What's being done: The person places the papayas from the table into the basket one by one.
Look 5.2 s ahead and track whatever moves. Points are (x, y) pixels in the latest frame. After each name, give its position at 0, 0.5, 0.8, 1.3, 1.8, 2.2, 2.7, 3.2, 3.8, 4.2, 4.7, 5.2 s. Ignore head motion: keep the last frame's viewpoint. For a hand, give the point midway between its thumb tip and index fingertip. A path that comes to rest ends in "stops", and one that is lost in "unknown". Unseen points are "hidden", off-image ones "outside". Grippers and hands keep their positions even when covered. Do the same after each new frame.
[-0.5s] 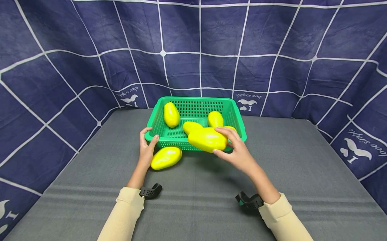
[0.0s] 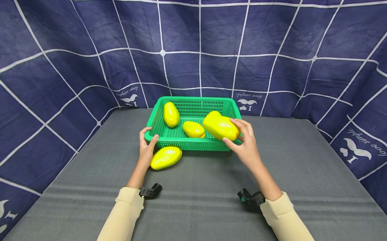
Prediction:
yellow papaya: (221, 127) (222, 129) (222, 128) (214, 127) (203, 132) stops
yellow papaya: (166, 157) (166, 157) (166, 157) (166, 157) (166, 157) (166, 157) (166, 157) (166, 157) (166, 157) (166, 157) (166, 158) (173, 161)
right hand: (225, 129) (227, 129) (226, 128) (220, 131) (220, 133) (218, 132) (195, 152) (177, 160) (169, 158) (169, 160) (167, 160) (176, 164)

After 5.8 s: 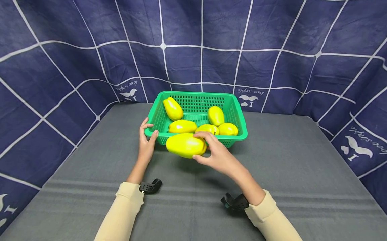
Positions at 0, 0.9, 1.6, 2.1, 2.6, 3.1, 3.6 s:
yellow papaya: (186, 145) (225, 124) (223, 124) (210, 122) (194, 128) stops
right hand: (192, 148) (230, 122) (224, 124) (214, 129) (229, 122) (271, 111) (270, 122)

